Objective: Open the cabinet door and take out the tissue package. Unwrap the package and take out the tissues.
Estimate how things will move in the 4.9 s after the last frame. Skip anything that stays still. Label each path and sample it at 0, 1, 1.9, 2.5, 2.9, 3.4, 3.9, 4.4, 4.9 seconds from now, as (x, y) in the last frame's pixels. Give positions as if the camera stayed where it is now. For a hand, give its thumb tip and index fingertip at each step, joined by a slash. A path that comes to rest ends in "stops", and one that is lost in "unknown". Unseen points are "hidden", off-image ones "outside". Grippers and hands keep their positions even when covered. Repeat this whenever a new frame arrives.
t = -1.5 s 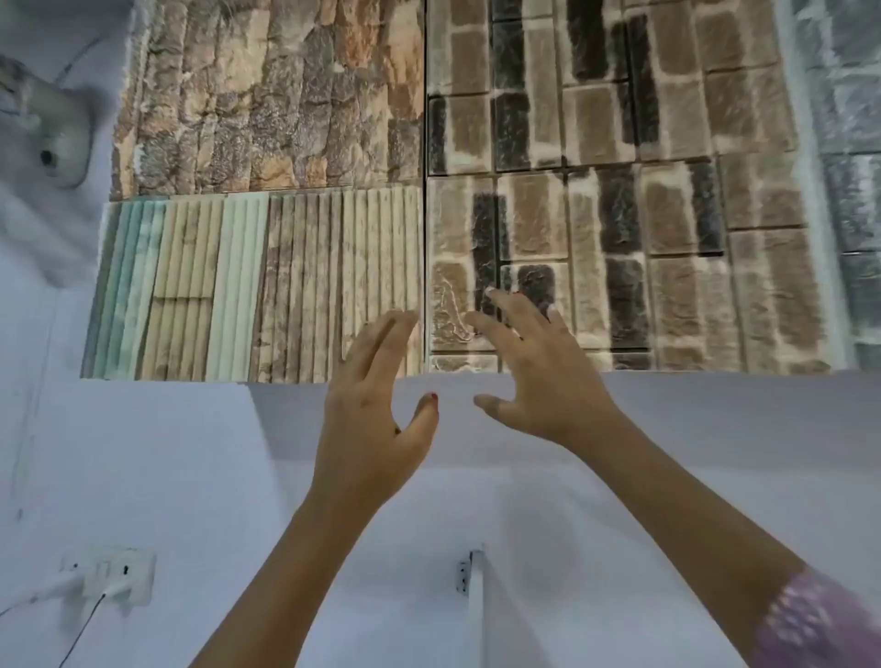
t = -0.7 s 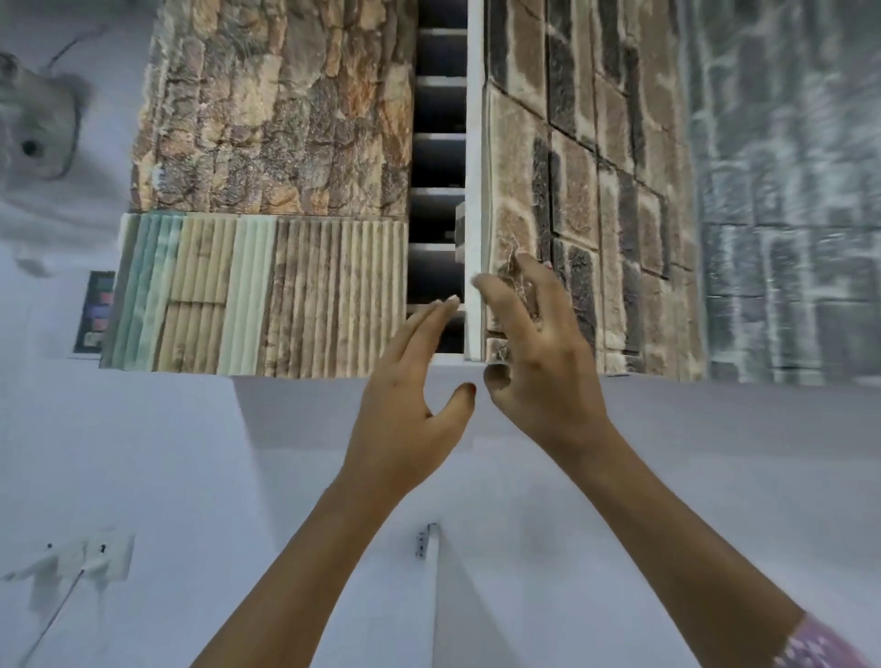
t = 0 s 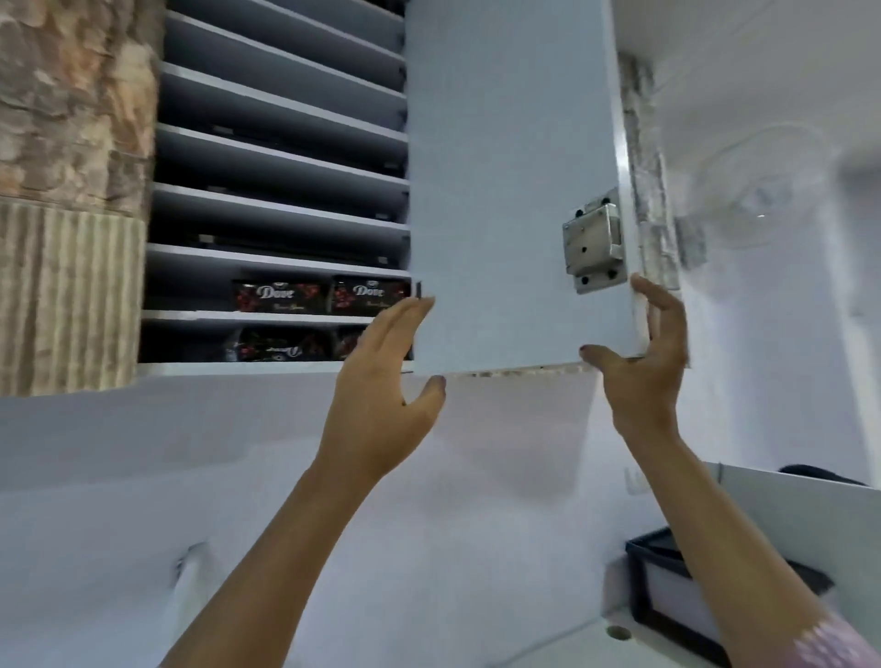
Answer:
brick-patterned cabinet door: (530, 186) (467, 270) (467, 270) (467, 270) (467, 270) hidden hidden hidden hidden
Dove plastic tissue package: (279, 344) (279, 344) (261, 346) (275, 398) (316, 650) outside outside outside outside
stack of white tissues: hidden hidden hidden (225, 404) (309, 623) outside outside outside outside
left hand: (443, 374)/(435, 291) (221, 389)/(207, 335) (220, 388)/(213, 353) (265, 385)/(287, 386) outside outside outside outside outside
right hand: (579, 352)/(627, 282) (302, 362)/(311, 339) (274, 352)/(296, 348) (316, 411)/(326, 377) outside/(402, 653) outside outside outside outside

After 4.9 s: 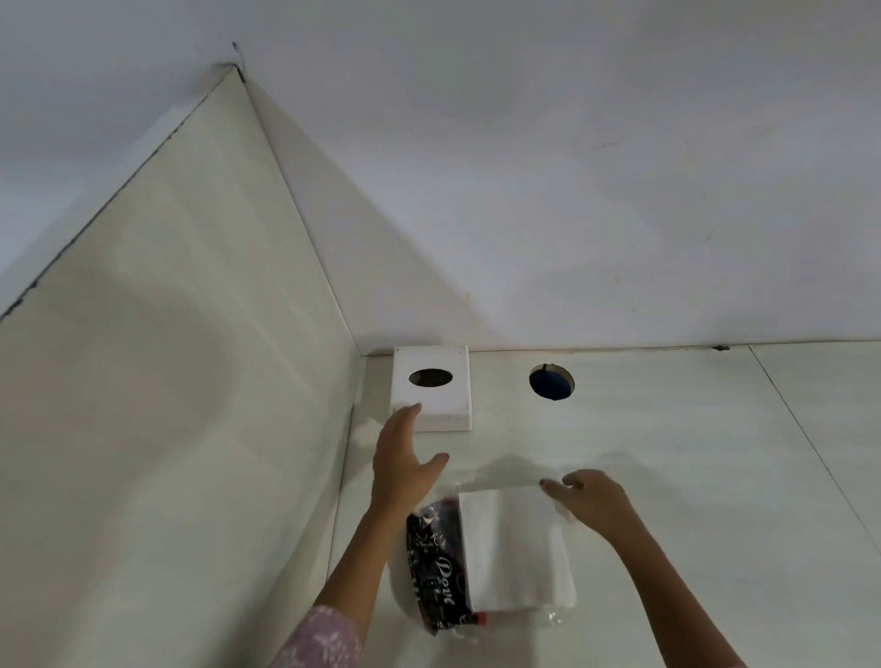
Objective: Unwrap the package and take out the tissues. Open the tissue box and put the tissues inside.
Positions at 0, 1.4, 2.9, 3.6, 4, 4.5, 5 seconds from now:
stack of white tissues: (515, 547) hidden (526, 544) (527, 532) (541, 530) (407, 609) (409, 615)
white tissue box: (431, 388) outside (416, 593) (391, 602) stops
grey square tissue box lid: hidden outside (643, 597) stops
left hand: (445, 450)/(417, 401) outside/(482, 584) (360, 592)/(367, 567) (526, 538)/(486, 525) (539, 521)/(519, 512) (392, 602)/(384, 601) (384, 627)/(354, 610)
right hand: (541, 482)/(558, 493) outside/(549, 586) (600, 563)/(618, 524) (542, 554)/(582, 503) (573, 526)/(595, 500) (445, 582)/(437, 568) (449, 598)/(450, 572)

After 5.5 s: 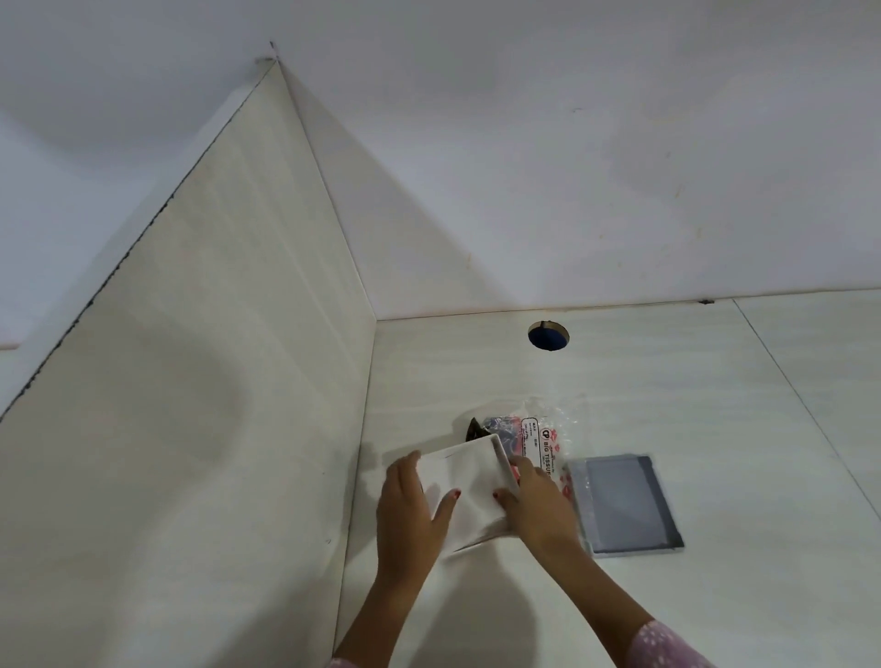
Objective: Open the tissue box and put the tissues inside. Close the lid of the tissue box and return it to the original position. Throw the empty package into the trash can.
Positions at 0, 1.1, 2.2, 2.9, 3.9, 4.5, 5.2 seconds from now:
Dove plastic tissue package: (526, 441) (526, 441) (526, 441) (526, 441) (526, 441) (548, 489) (578, 552)
white tissue box: (465, 499) (465, 499) (483, 554) (494, 524) (454, 424) (462, 333) (457, 329)
grey square tissue box lid: (624, 504) (624, 504) (500, 487) (500, 515) hidden hidden hidden
left hand: (455, 487)/(423, 455) (460, 506)/(462, 474) (435, 478)/(447, 473) (462, 514)/(441, 487) (418, 416)/(462, 398) (442, 354)/(433, 329) (473, 471)/(469, 446)
right hand: (500, 487)/(509, 458) (518, 482)/(504, 457) (555, 474)/(538, 485) (526, 484)/(528, 488) (473, 411)/(506, 369) (477, 324)/(484, 328) (513, 588)/(532, 482)

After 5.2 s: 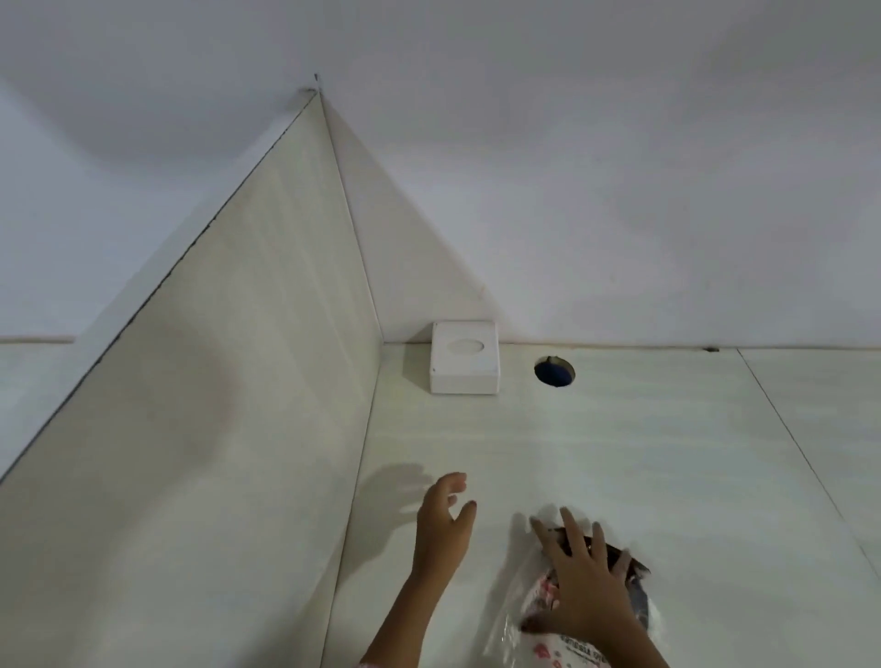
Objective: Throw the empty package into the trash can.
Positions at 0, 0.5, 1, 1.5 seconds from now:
Dove plastic tissue package: (578, 599) outside outside hidden
left hand: (474, 505)/(472, 479) (549, 666)/outside outside outside
right hand: (509, 633)/(532, 521) (584, 654)/(577, 640) outside outside

